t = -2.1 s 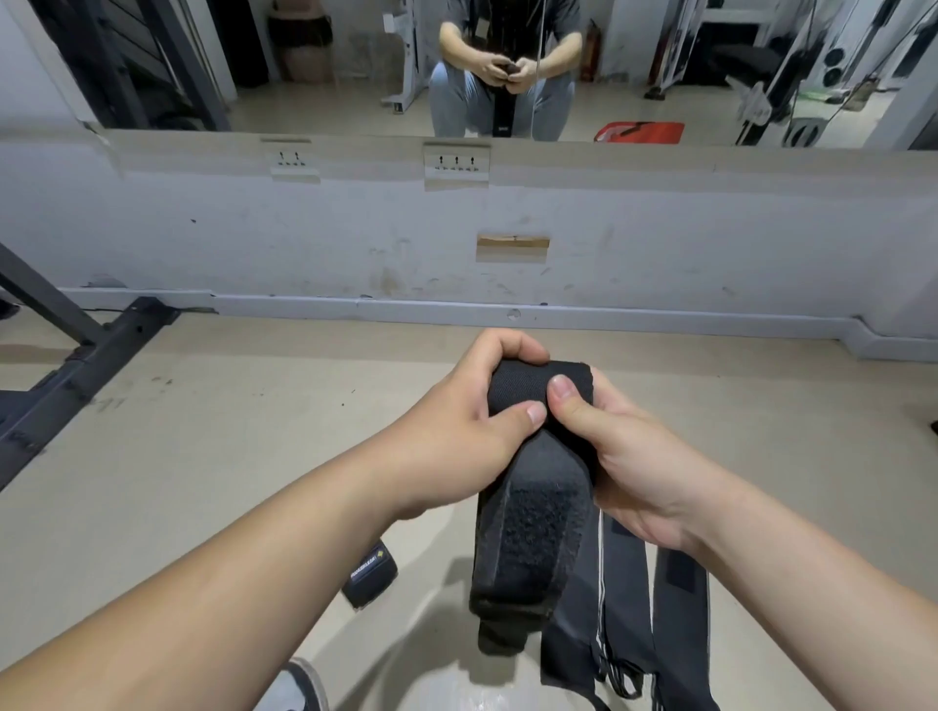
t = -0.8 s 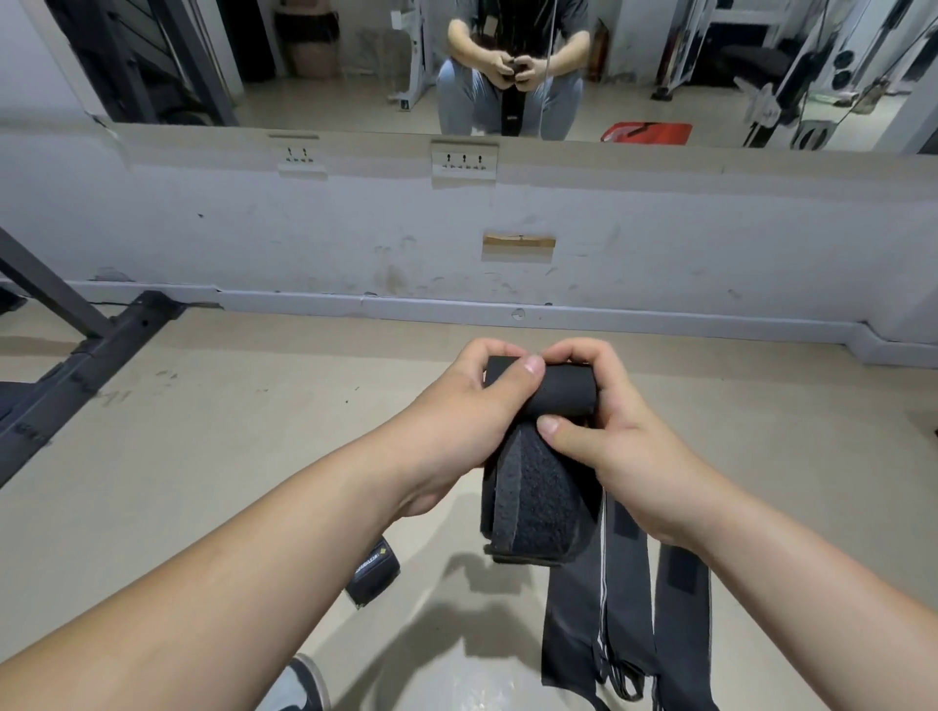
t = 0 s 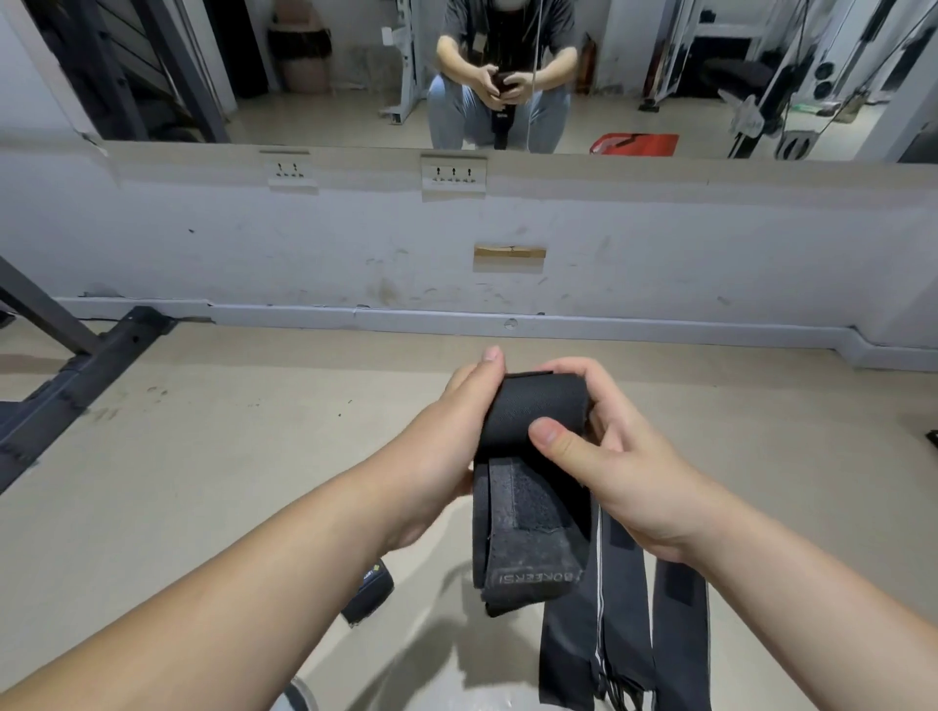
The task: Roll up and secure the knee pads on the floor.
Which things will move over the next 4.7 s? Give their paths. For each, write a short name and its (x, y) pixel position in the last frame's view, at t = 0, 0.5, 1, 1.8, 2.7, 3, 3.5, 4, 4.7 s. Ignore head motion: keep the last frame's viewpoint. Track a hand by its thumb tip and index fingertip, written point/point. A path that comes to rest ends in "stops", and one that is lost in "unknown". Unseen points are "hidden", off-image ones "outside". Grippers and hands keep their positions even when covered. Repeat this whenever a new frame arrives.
black knee wrap with white logo: (531, 481) (532, 495) (532, 477) (551, 456) (526, 438) (534, 441) (493, 426) (505, 427) (506, 414)
left hand: (516, 350)/(533, 378) (527, 366)/(520, 387) (534, 406)/(530, 382) (556, 439)/(531, 376) (536, 445)/(498, 397) (542, 446)/(540, 401) (498, 425)/(509, 418) (530, 452)/(520, 416) (538, 430)/(509, 390)
right hand: (530, 420)/(534, 383) (522, 423)/(529, 385) (543, 448)/(526, 370) (546, 447)/(534, 412) (538, 434)/(507, 427) (537, 442)/(515, 414) (541, 445)/(523, 439) (534, 474)/(567, 450) (547, 451)/(582, 441)

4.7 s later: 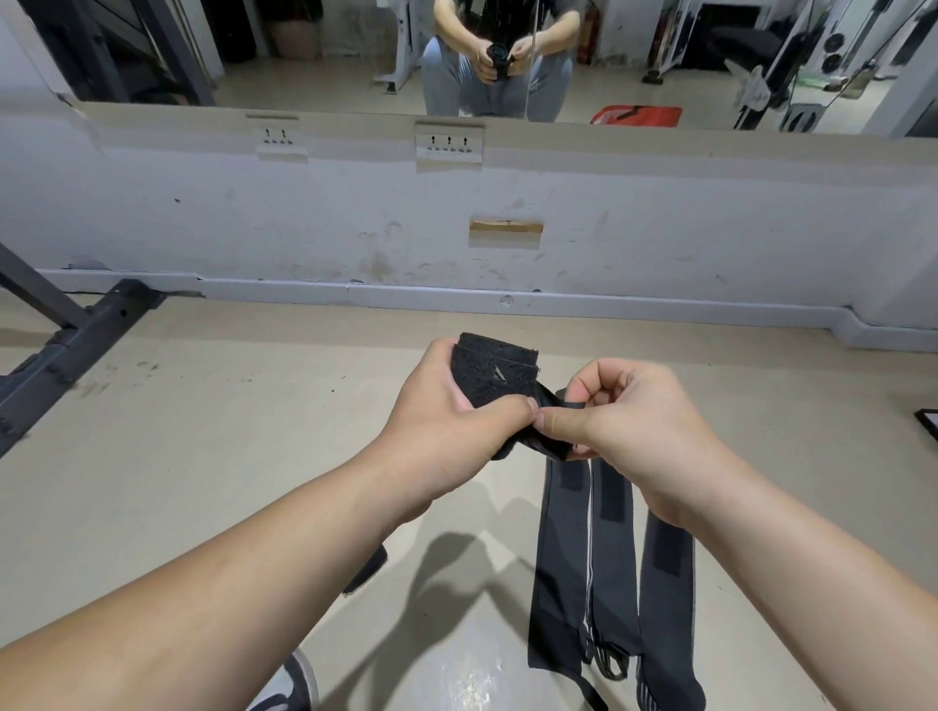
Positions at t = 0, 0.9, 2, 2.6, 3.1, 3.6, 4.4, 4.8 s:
black knee wrap with white logo: (498, 386) (491, 376) (485, 369) (532, 380) (503, 403) (499, 403) (501, 398) (498, 394)
left hand: (530, 401)/(501, 361) (532, 363)/(495, 348) (494, 322)/(526, 356) (526, 322)/(557, 364) (511, 344)/(531, 376) (494, 348)/(519, 375) (504, 360)/(525, 372) (491, 350)/(508, 371)
right hand: (539, 423)/(574, 412) (536, 390)/(545, 408) (560, 339)/(570, 335) (537, 362)/(491, 373) (520, 383)/(505, 373) (532, 377)/(526, 367) (551, 366)/(540, 367) (545, 357)/(534, 389)

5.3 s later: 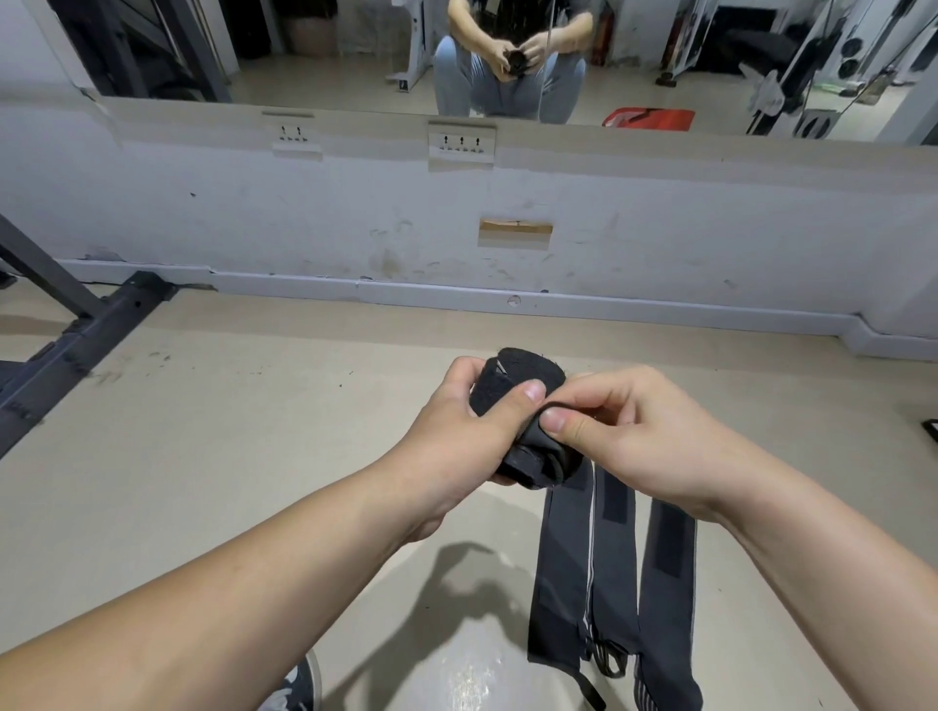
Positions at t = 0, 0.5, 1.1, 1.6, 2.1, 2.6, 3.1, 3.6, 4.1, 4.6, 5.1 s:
black knee wrap with white logo: (523, 416) (543, 414) (537, 409) (532, 400) (530, 402) (526, 397) (537, 428) (484, 466) (403, 593) (399, 587) (394, 592)
left hand: (539, 376)/(524, 377) (563, 354)/(542, 376) (557, 449)/(560, 395) (554, 395)/(547, 379) (533, 351)/(541, 381) (515, 366)/(515, 390) (507, 428)/(498, 404) (499, 483)/(472, 449) (417, 594)/(393, 582) (389, 568)/(369, 556) (538, 615)/(518, 592)
right hand: (543, 414)/(528, 438) (550, 386)/(574, 356) (541, 412)/(522, 373) (593, 331)/(530, 376) (559, 359)/(525, 376) (566, 381)/(533, 379) (571, 401)/(532, 422) (530, 437)/(503, 472) (455, 539)/(457, 560) (489, 579)/(491, 597) (580, 600)/(577, 619)

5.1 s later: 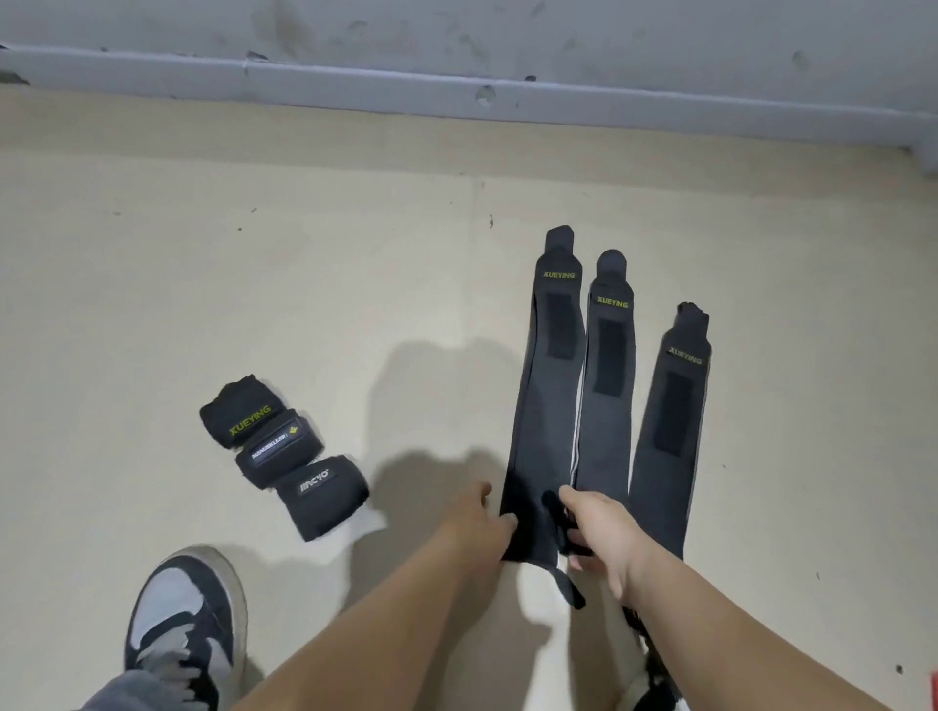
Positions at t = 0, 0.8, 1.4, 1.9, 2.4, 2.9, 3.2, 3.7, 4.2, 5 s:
black knee wrap with yellow logo: (548, 399) (533, 420) (526, 427) (532, 417) (605, 413) (637, 488) (603, 481) (678, 503) (528, 483) (412, 304)
left hand: (511, 516)/(487, 486) (507, 488)/(505, 516) (503, 505)/(509, 512) (520, 475)/(535, 470) (547, 587)/(555, 513) unknown
right hand: (564, 500)/(559, 518) (537, 521)/(555, 528) (527, 549)/(529, 549) (548, 431)/(513, 465) (653, 244)/(590, 273) outside (705, 108)/outside (669, 87)/(662, 72) unknown

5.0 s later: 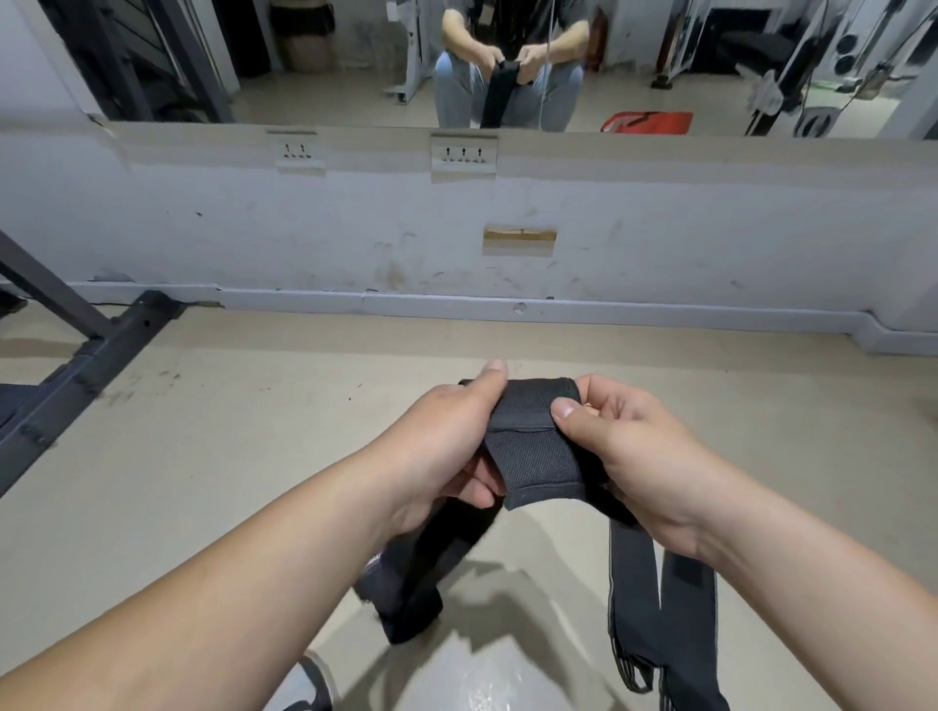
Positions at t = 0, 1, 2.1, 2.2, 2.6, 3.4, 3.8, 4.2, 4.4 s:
black knee wrap with yellow logo: (528, 447) (530, 416) (529, 469) (530, 468) (516, 473) (521, 462) (541, 478) (542, 476) (527, 467)
left hand: (508, 363)/(524, 432) (474, 401)/(513, 354) (545, 378)/(552, 382) (536, 384)/(547, 381) (494, 380)/(524, 365) (494, 375)/(520, 365) (530, 391)/(557, 373) (528, 405)/(555, 372) (504, 381)/(532, 362)
right hand: (553, 406)/(551, 421) (565, 377)/(572, 373) (566, 390)/(534, 362) (574, 388)/(536, 368) (577, 372)/(564, 388) (558, 390)/(579, 376) (562, 370)/(566, 322) (553, 370)/(574, 369) (547, 381)/(550, 383)

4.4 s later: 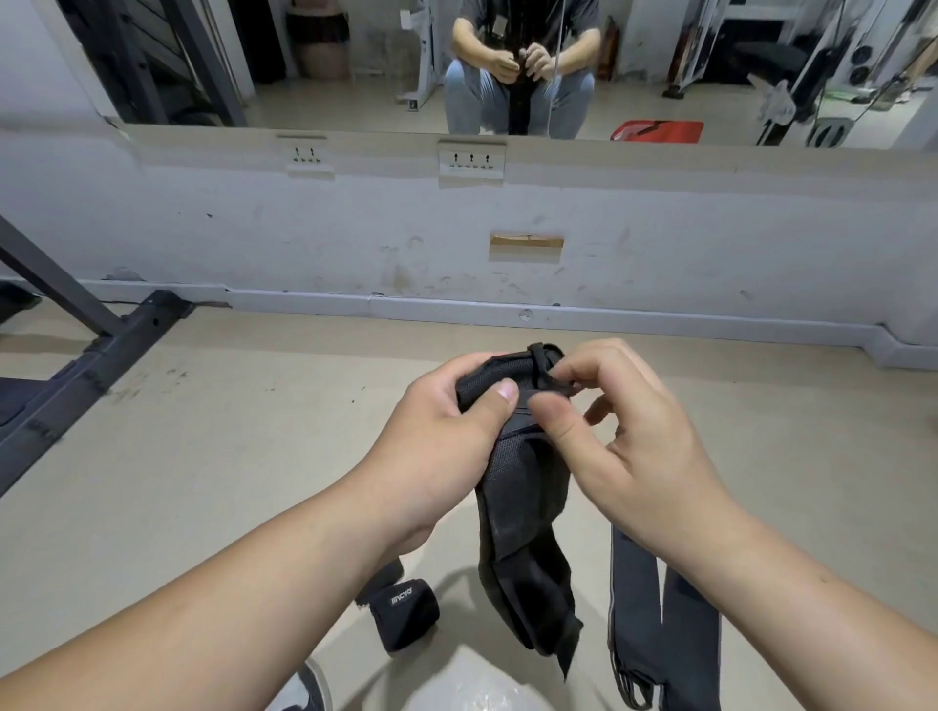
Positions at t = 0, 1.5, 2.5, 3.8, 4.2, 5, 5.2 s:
black knee wrap with yellow logo: (523, 476) (529, 499) (544, 491) (547, 512) (522, 504) (530, 508) (526, 490)
left hand: (503, 388)/(532, 369) (525, 412)/(558, 376) (541, 393)/(557, 381) (531, 408)/(545, 436) (511, 414)/(539, 386) (519, 372)/(545, 402) (520, 382)/(530, 386)
right hand: (544, 389)/(548, 391) (544, 413)/(529, 395) (562, 404)/(520, 377) (563, 396)/(536, 408) (555, 370)/(518, 370) (558, 401)/(529, 390) (560, 373)/(545, 336)

